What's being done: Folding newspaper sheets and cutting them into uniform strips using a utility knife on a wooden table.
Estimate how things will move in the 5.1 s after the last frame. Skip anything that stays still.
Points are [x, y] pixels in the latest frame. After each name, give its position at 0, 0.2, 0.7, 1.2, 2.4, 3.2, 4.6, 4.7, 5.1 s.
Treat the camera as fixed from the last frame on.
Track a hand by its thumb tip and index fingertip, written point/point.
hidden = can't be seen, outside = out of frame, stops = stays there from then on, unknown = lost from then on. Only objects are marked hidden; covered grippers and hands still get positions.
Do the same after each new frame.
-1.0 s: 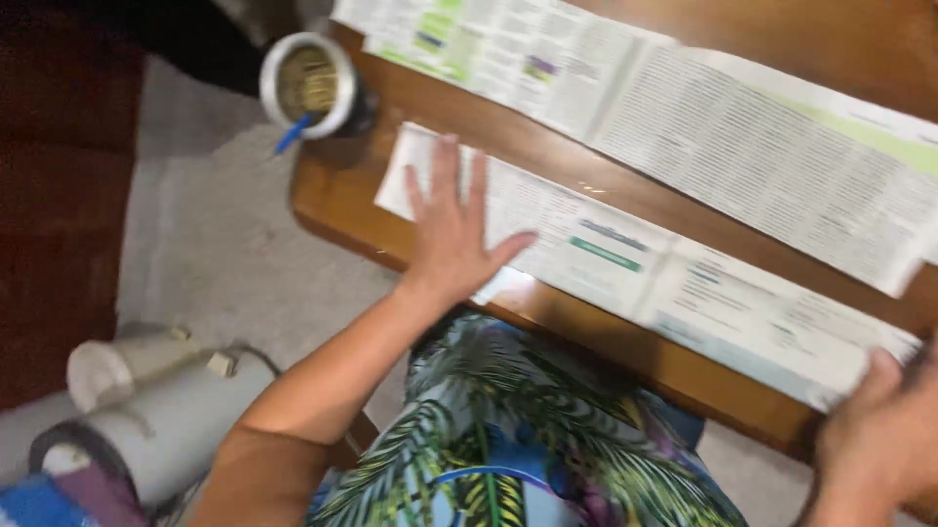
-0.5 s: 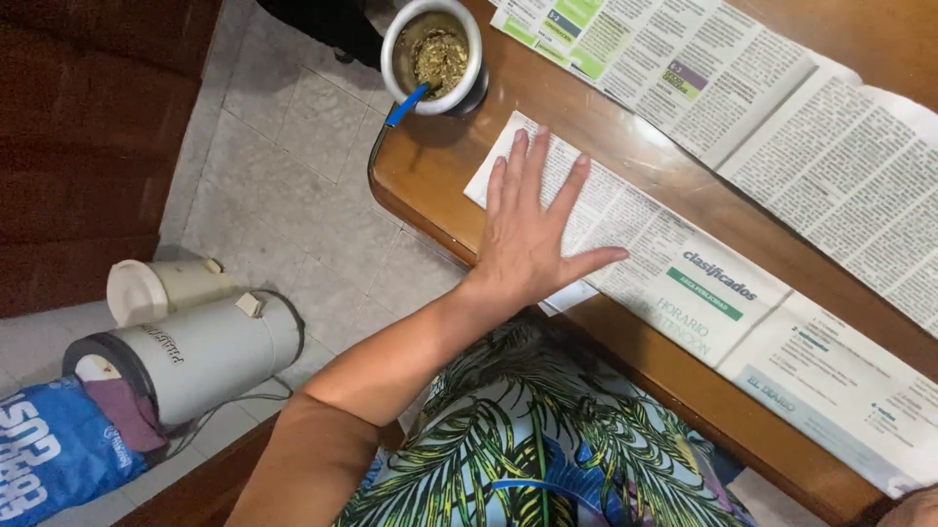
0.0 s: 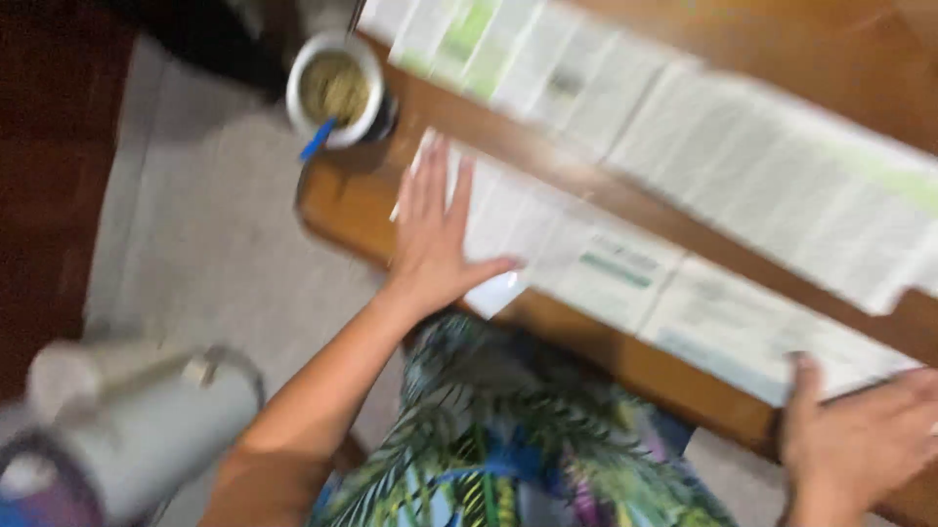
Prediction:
left hand: [521, 265]/[472, 162] [511, 261]/[524, 203] [597, 293]/[577, 280] [624, 329]/[586, 257] [605, 325]/[596, 266] [532, 279]/[517, 230] [378, 209]/[392, 193] [379, 210]/[392, 194] [478, 275]/[483, 273]

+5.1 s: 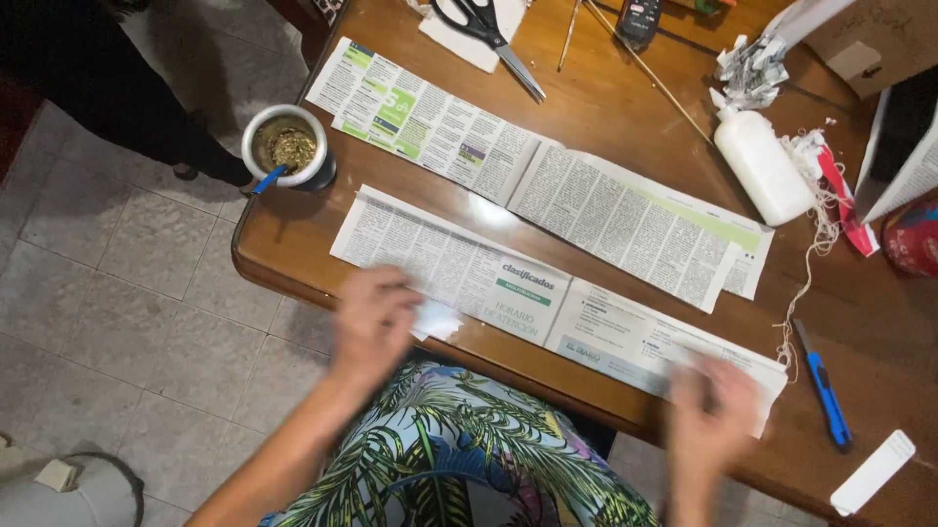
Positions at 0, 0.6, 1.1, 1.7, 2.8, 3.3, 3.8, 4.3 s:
mate cup with white rim and blue straw: [287, 148] [287, 148] [287, 148] [287, 148] [293, 143] [428, 228] [565, 311] [581, 322]
left hand: [413, 303]/[418, 300] [497, 332]/[491, 324] [466, 313]/[480, 306] [399, 282]/[405, 261] [339, 155]/[266, 124] [475, 285]/[414, 186] [570, 370]/[561, 243] [590, 379]/[573, 261]
right hand: [685, 377]/[693, 368] [546, 353]/[549, 352] [657, 405]/[658, 399] [753, 445]/[760, 439] unknown

